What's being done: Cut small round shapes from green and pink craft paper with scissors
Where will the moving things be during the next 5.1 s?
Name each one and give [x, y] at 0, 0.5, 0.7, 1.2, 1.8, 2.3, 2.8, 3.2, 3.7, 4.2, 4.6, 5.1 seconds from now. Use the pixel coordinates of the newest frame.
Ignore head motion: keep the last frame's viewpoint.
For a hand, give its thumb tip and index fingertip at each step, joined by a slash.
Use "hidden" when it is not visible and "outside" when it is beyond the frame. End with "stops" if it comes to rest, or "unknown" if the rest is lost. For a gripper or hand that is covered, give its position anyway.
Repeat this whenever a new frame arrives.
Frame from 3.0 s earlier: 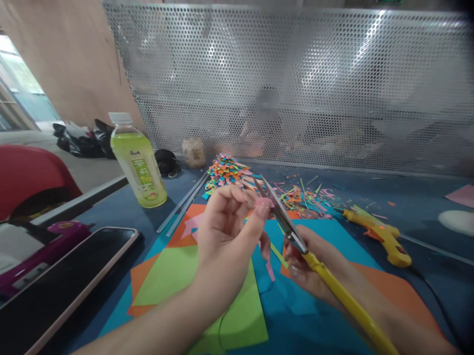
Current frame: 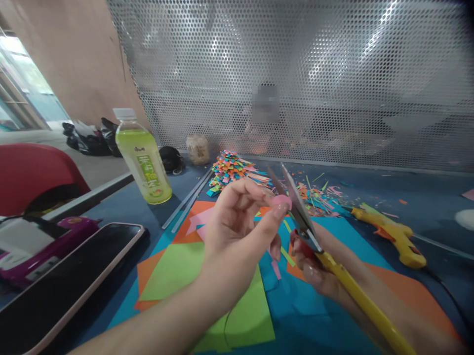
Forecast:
yellow and red handled scissors: [320, 253] [322, 254] [321, 253] [321, 254] [321, 254] [320, 251] [321, 252] [321, 251] [320, 251] [321, 248] [320, 239] [317, 248]
small pink paper circle: [282, 203] [279, 203] [280, 204] [279, 203] [278, 204] [278, 199] [278, 201] [277, 201] [276, 201] [274, 198] [274, 192] [277, 195]
left hand: [284, 205]/[268, 199] [285, 203]/[266, 198] [285, 206]/[267, 199] [283, 207]/[266, 200] [284, 205]/[265, 198] [280, 200]/[263, 195] [283, 203]/[265, 199] [283, 203]/[264, 199] [281, 200]/[264, 195] [281, 198]/[262, 192] [279, 198]/[261, 191] [283, 198]/[266, 198]
right hand: [288, 262]/[295, 258] [299, 267]/[305, 265] [289, 267]/[297, 263] [297, 267]/[305, 265] [296, 266]/[299, 263] [296, 264]/[300, 260] [296, 263]/[302, 261] [298, 264]/[306, 264] [297, 262]/[300, 256] [293, 259]/[315, 261] [294, 243]/[310, 249] [293, 256]/[298, 252]

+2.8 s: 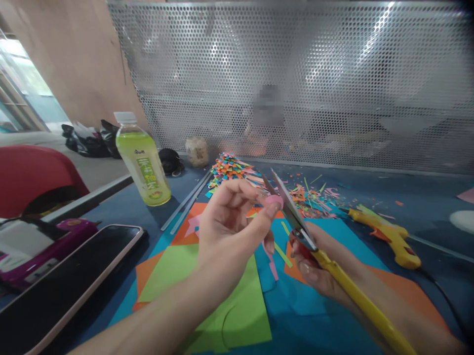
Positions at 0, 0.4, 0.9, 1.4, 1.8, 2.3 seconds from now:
yellow and red handled scissors: [315, 252] [316, 252] [316, 252] [316, 249] [315, 240] [312, 249]
right hand: [292, 264]/[298, 262] [293, 264]/[302, 264] [292, 262]/[297, 257] [289, 260]/[310, 261] [290, 244]/[306, 250] [290, 257]/[295, 254]

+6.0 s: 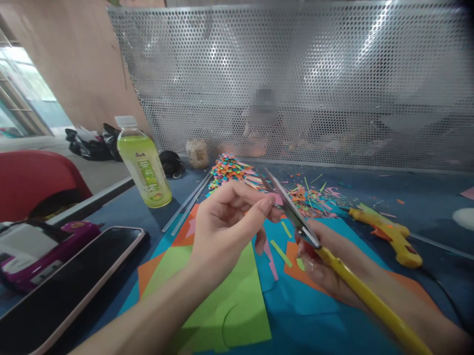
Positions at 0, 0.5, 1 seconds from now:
yellow and red handled scissors: [321, 249] [319, 243] [312, 229]
left hand: [272, 199]/[270, 209] [271, 196]/[268, 205] [270, 194]/[265, 198]
right hand: [297, 230]/[299, 251] [291, 253]/[309, 252] [288, 237]/[308, 239]

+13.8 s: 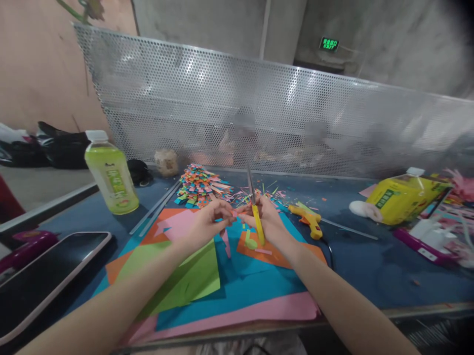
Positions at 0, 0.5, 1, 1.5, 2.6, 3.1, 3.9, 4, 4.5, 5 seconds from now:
yellow and red handled scissors: [255, 207] [257, 207] [258, 207] [265, 205] [269, 203] [269, 203] [251, 234] stops
small pink paper circle: [235, 214] [239, 217] [241, 219] [240, 218] [241, 221] [242, 221] [216, 208] stops
left hand: [236, 219]/[232, 214] [236, 221]/[231, 215] [240, 222]/[235, 210] [238, 219]/[233, 199] [242, 222]/[236, 208] [242, 223]/[232, 216] [219, 209]/[203, 191] [219, 209]/[203, 192] [221, 208]/[204, 194] [220, 210]/[200, 191]
right hand: [236, 214]/[252, 206] [238, 216]/[254, 207] [238, 217]/[254, 209] [237, 224]/[254, 209] [240, 220]/[256, 209] [240, 217]/[256, 208] [234, 243]/[242, 243] [234, 243]/[242, 243] [234, 248]/[243, 244] unknown

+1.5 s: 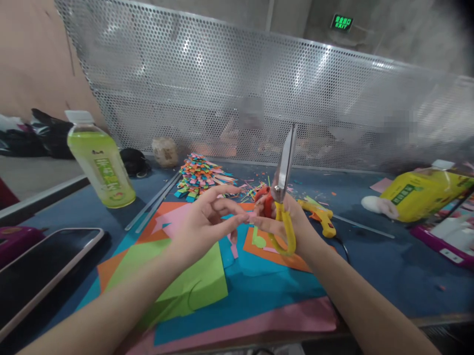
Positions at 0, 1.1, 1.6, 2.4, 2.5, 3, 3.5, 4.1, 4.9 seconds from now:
yellow and red handled scissors: [280, 201] [285, 199] [284, 199] [263, 235] [263, 235] [263, 234] [265, 234] [267, 234] [274, 208]
small pink paper circle: [250, 216] [251, 220] [251, 219] [222, 205] [222, 205] [222, 206] [221, 208] [220, 209] [240, 213]
left hand: [247, 217]/[240, 193] [252, 222]/[244, 204] [253, 222]/[240, 214] [226, 207]/[205, 183] [226, 206]/[205, 185] [228, 205]/[206, 187] [227, 207]/[201, 184] [228, 209]/[201, 185] [243, 216]/[235, 196]
right hand: [246, 223]/[265, 205] [250, 219]/[267, 205] [250, 215]/[267, 204] [243, 247]/[252, 245] [243, 247]/[252, 245] [243, 253]/[253, 247] unknown

